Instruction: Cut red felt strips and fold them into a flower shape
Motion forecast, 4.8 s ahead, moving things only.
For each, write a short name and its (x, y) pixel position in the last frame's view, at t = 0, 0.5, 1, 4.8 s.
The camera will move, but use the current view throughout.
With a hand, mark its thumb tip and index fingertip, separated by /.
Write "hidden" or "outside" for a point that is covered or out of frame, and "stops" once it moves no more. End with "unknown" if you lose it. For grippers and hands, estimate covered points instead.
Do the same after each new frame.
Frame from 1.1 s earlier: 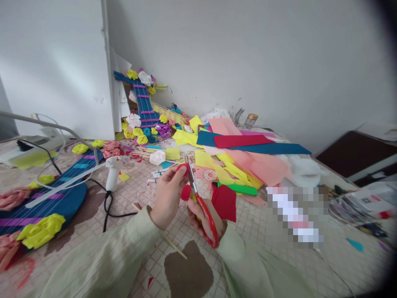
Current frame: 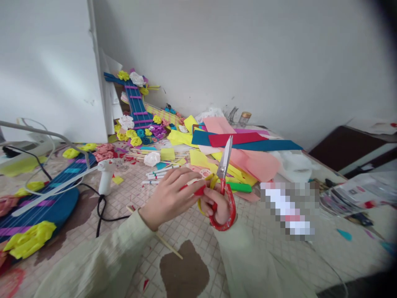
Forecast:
small rounded red felt piece: (199, 190) (194, 183) (197, 184) (177, 170)
left hand: (197, 196)/(205, 183) (199, 186)/(198, 194) (201, 187)/(200, 196) (178, 167)/(180, 177)

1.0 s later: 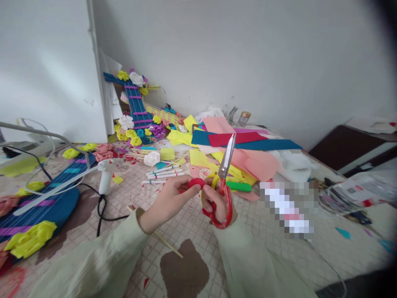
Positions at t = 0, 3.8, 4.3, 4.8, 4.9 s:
red and yellow handled scissors: (221, 181) hidden (198, 189) (227, 173) (227, 173)
small rounded red felt piece: (197, 184) (177, 169) (177, 170) (178, 185) (177, 185)
left hand: (201, 186)/(200, 195) (178, 166)/(180, 176) (178, 166)/(179, 176) (182, 188)/(180, 190) (179, 188)/(180, 185)

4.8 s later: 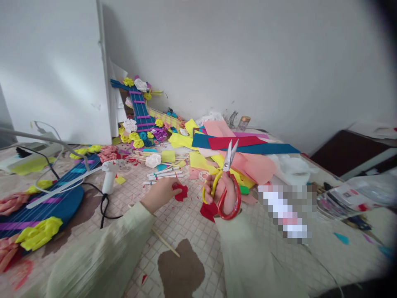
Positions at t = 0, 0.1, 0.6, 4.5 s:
red and yellow handled scissors: (224, 175) (223, 175) (228, 175) (182, 171)
small rounded red felt piece: (177, 186) (177, 186) (182, 191) (173, 197)
thin wooden stick: (157, 234) (157, 234) (157, 234) (136, 226)
left hand: (181, 189)/(179, 191) (179, 189)/(180, 187) (185, 197)/(186, 196) (161, 233)/(167, 235)
right hand: (224, 172)/(211, 179) (223, 172)/(211, 180) (229, 171)/(215, 178) (229, 181)/(221, 176)

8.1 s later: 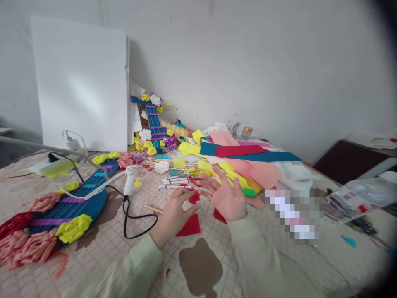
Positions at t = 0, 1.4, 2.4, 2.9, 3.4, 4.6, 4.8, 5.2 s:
red felt rectangle: (189, 225) (189, 225) (212, 178) (188, 195) (181, 193) (180, 203) (180, 202) (183, 202)
right hand: (238, 176)/(213, 167) (217, 187)/(205, 182) (216, 186)/(214, 181) (200, 195)/(191, 185) (198, 200)/(185, 194) (191, 198)/(194, 191) stops

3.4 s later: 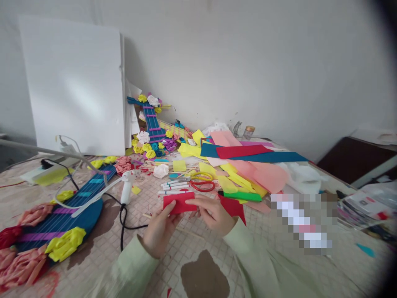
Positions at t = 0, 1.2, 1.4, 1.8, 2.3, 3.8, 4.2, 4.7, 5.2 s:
red felt rectangle: (181, 203) (180, 214) (180, 214) (183, 213) (186, 213) (183, 217) (187, 211) (198, 198) (187, 217)
left hand: (178, 203)/(175, 201) (186, 216)/(185, 212) (186, 214)/(185, 213) (185, 213)/(186, 215) (187, 217)/(187, 224) (191, 219)/(192, 225) (192, 219)/(192, 227) (191, 220)/(191, 225) (190, 220)/(193, 223)
right hand: (200, 209)/(186, 203) (192, 207)/(195, 198) (192, 207)/(195, 198) (192, 207)/(195, 198) (194, 206)/(196, 196) (191, 211)/(194, 202) (199, 200)/(203, 192) (212, 189)/(216, 184) (197, 208)/(199, 198)

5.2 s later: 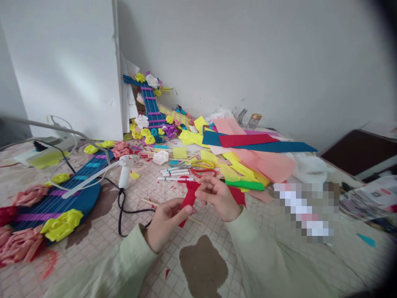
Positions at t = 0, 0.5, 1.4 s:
right hand: (198, 194)/(200, 184) (190, 201)/(192, 189) (191, 199)/(193, 202)

